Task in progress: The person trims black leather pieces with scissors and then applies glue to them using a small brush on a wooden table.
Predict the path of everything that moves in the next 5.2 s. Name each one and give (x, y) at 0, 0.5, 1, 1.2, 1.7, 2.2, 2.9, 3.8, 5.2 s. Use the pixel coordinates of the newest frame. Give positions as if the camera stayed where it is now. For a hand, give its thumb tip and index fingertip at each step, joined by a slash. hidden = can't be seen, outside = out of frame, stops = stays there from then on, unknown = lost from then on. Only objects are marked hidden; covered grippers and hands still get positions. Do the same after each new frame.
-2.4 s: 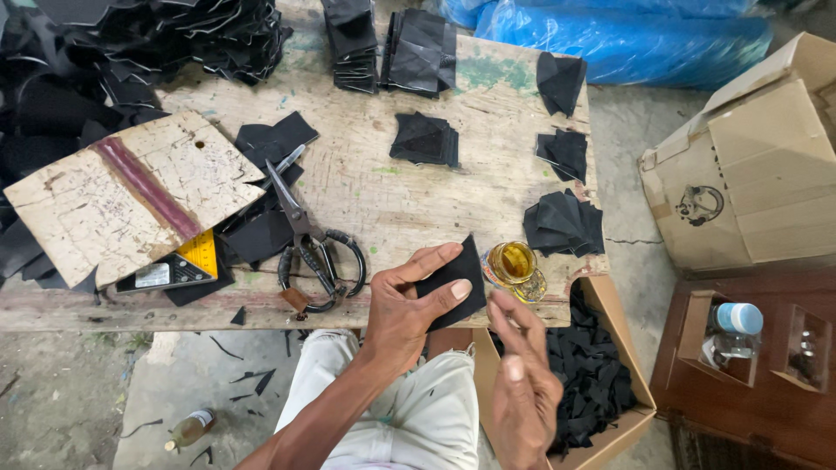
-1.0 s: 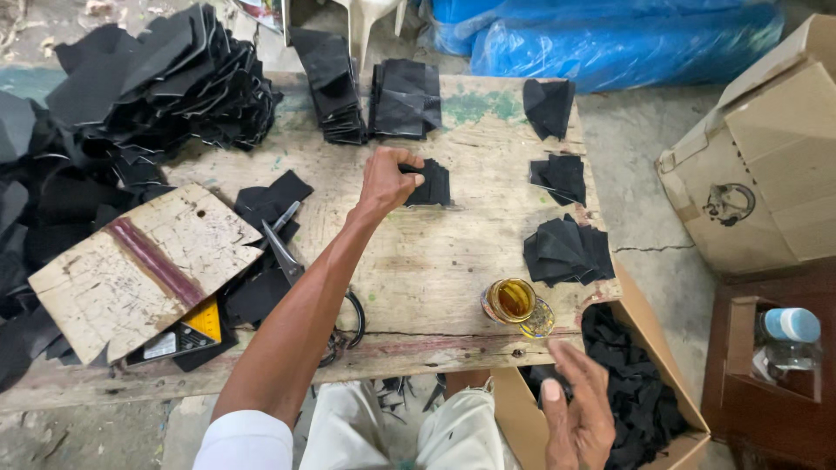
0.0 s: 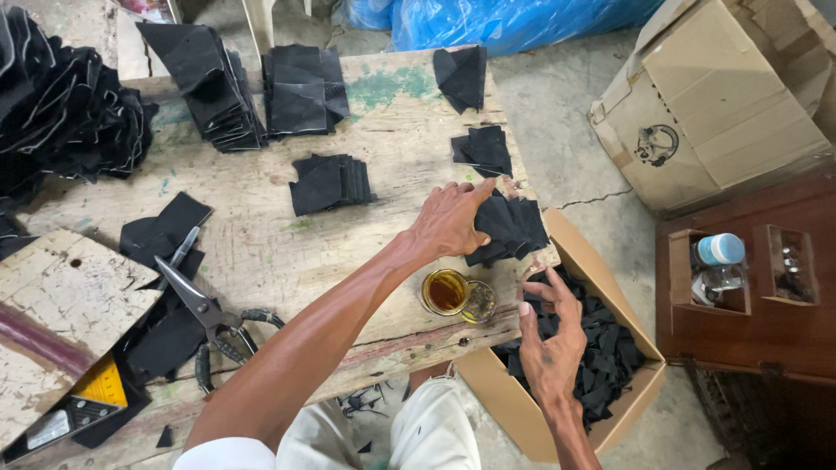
tapered black leather piece: (494, 219) (467, 171) (400, 224) (388, 240) (370, 262) (349, 341) (355, 365) (362, 365) (372, 366)
left hand: (485, 242)/(492, 175) (461, 177)/(461, 143) (399, 210)/(391, 202) (387, 228)/(388, 218) (367, 272)/(368, 242) (357, 355)/(355, 327) (365, 390)/(370, 341) (373, 385)/(378, 338) (378, 386)/(384, 343)
right hand: (525, 308)/(549, 269) (529, 306)/(550, 271) (479, 325)/(437, 296) (472, 313)/(431, 287) (480, 313)/(446, 299) (477, 301)/(450, 293) (393, 371)/(391, 306) (393, 402)/(392, 354) (482, 318)/(448, 294)

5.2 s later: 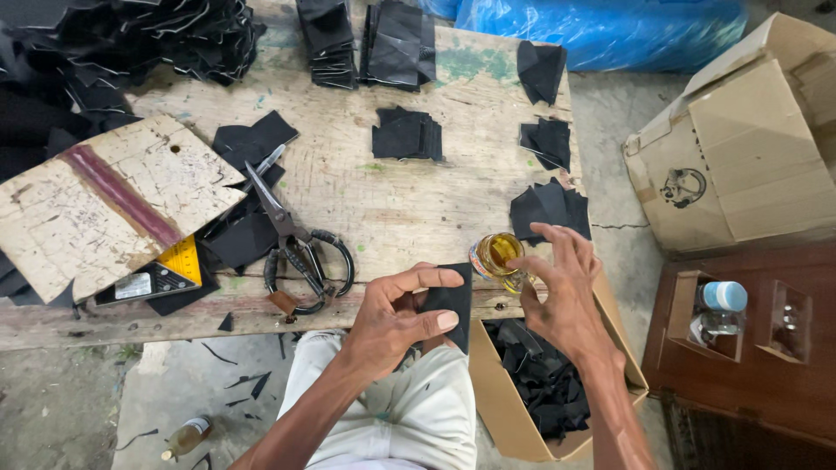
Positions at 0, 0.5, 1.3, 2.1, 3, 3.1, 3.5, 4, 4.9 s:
tapered black leather piece: (447, 304) (445, 307) (446, 293) (446, 274) (442, 273) (442, 275) (441, 269) (438, 267) (410, 138)
left hand: (452, 321)/(460, 288) (451, 322)/(458, 287) (451, 308)/(458, 273) (458, 293)/(458, 254) (453, 293)/(454, 251) (454, 294)/(454, 253) (451, 287)/(449, 247) (447, 283)/(445, 243) (408, 138)/(407, 117)
right hand: (534, 296)/(510, 266) (539, 286)/(502, 259) (518, 279)/(512, 268) (494, 329)/(494, 285) (472, 341)/(476, 302) (470, 339)/(476, 300) (471, 337)/(476, 308) (485, 356)/(475, 313) (534, 300)/(515, 276)

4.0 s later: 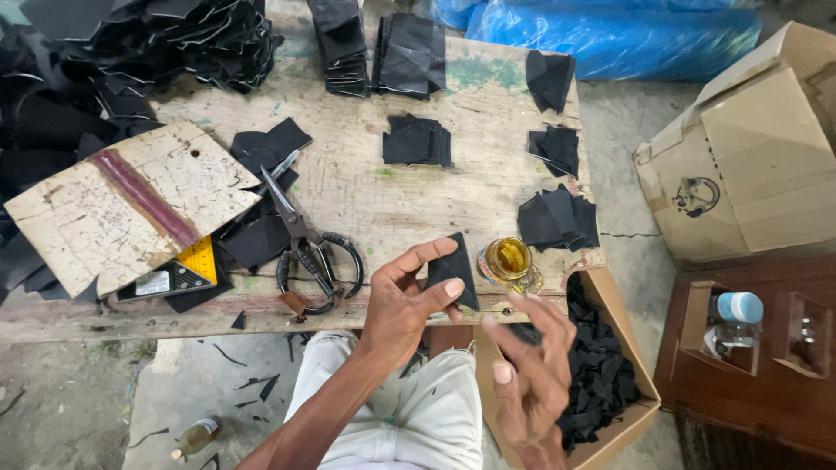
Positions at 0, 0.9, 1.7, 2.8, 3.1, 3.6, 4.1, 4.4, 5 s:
tapered black leather piece: (451, 270) (424, 146) (408, 146) stops
wide notched black leather piece: hidden hidden (564, 234) (444, 237) (404, 278) (419, 309) (429, 323) (421, 315) (417, 305)
left hand: (459, 286)/(457, 247) (421, 147)/(421, 126) (546, 234)/(540, 204) (392, 279)/(424, 233) (388, 296)/(382, 272) (421, 334)/(417, 293) (439, 359)/(428, 303) (434, 351)/(421, 296) (427, 336)/(416, 284)
right hand: (496, 356)/(487, 315) (545, 305)/(526, 281) (543, 317)/(535, 286) (545, 307)/(521, 285) (528, 293)/(522, 278) (498, 332)/(502, 291) (465, 358)/(473, 306) (462, 378)/(464, 328) (453, 391)/(453, 349)

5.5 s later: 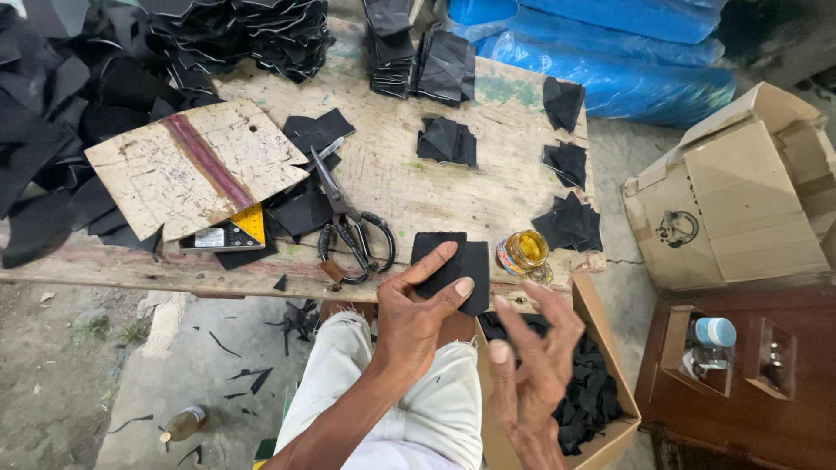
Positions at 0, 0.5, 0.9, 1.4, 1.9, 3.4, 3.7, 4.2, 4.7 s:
wide notched black leather piece: (449, 272) (418, 195) (438, 128) (438, 131) (432, 135) stops
triangular black leather piece: hidden hidden hidden hidden hidden (583, 232) (555, 208) (481, 269) (484, 281)
left hand: (468, 286)/(458, 245) (431, 212)/(414, 176) (440, 138)/(436, 116) (438, 143)/(436, 123) (497, 181)/(506, 163) (582, 236)/(585, 216) (551, 210)/(566, 185) (490, 283)/(495, 246) (493, 296)/(498, 249)
right hand: (499, 337)/(500, 306) (556, 339)/(539, 325) (559, 295)/(565, 266) (558, 296)/(531, 257) (556, 308)/(540, 274) (551, 301)/(545, 281) (551, 303)/(543, 280) (531, 278)/(545, 253) (513, 286)/(512, 252)

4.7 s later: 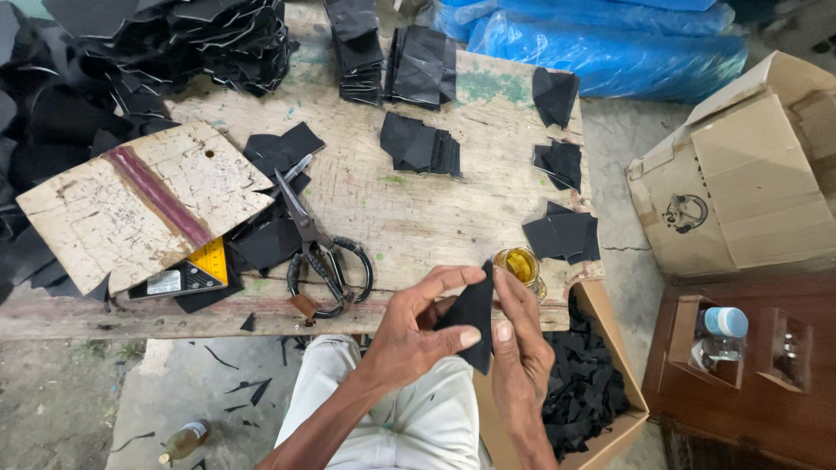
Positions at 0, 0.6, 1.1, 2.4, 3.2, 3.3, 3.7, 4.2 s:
triangular black leather piece: (469, 319) (472, 312) (465, 290) (458, 295) (425, 148) (425, 151) (411, 148) (411, 148)
left hand: (479, 336)/(484, 279) (482, 330)/(484, 276) (479, 317)/(471, 252) (460, 305)/(464, 257) (424, 154)/(429, 133) (423, 158)/(429, 136) (442, 163)/(444, 143) (558, 260)/(566, 233)
right hand: (502, 320)/(500, 279) (506, 343)/(502, 298) (493, 352)/(497, 319) (529, 356)/(513, 304) (544, 319)/(529, 292) (545, 315)/(531, 290) (551, 330)/(539, 296) (544, 327)/(540, 301)

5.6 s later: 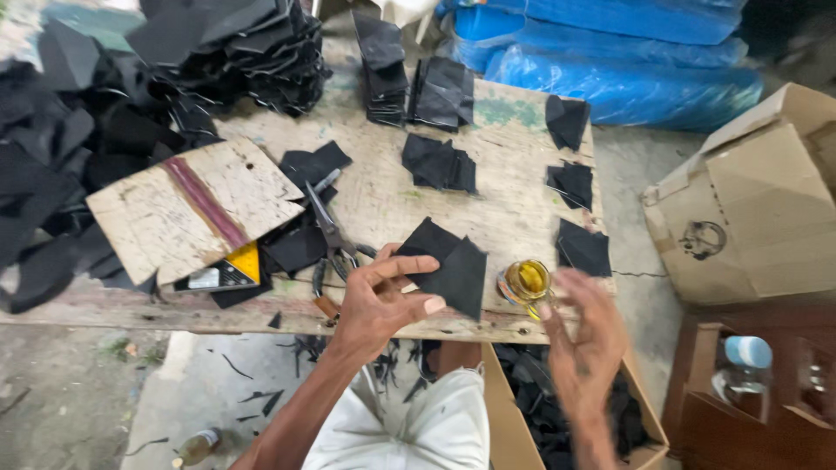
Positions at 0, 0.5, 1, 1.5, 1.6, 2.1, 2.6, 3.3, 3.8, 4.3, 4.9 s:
large angular black leather piece: (443, 265) (465, 287) (461, 286) (460, 282) (457, 281) (452, 281) (469, 289) (425, 154) (436, 170) (445, 176) (444, 167)
left hand: (433, 301)/(432, 272) (478, 323)/(472, 278) (480, 318)/(474, 273) (476, 313)/(469, 269) (475, 313)/(468, 268) (469, 305)/(459, 265) (483, 316)/(477, 273) (429, 165)/(430, 147) (434, 183)/(432, 164) (446, 192)/(439, 170) (514, 195)/(516, 174)
right hand: (539, 312)/(555, 279) (513, 321)/(524, 281) (507, 333)/(512, 293) (503, 352)/(508, 317) (502, 353)/(507, 322) (511, 368)/(511, 333) (531, 334)/(520, 290) (541, 367)/(541, 341) (519, 321)/(576, 271) (546, 334)/(529, 292) (557, 338)/(542, 307)

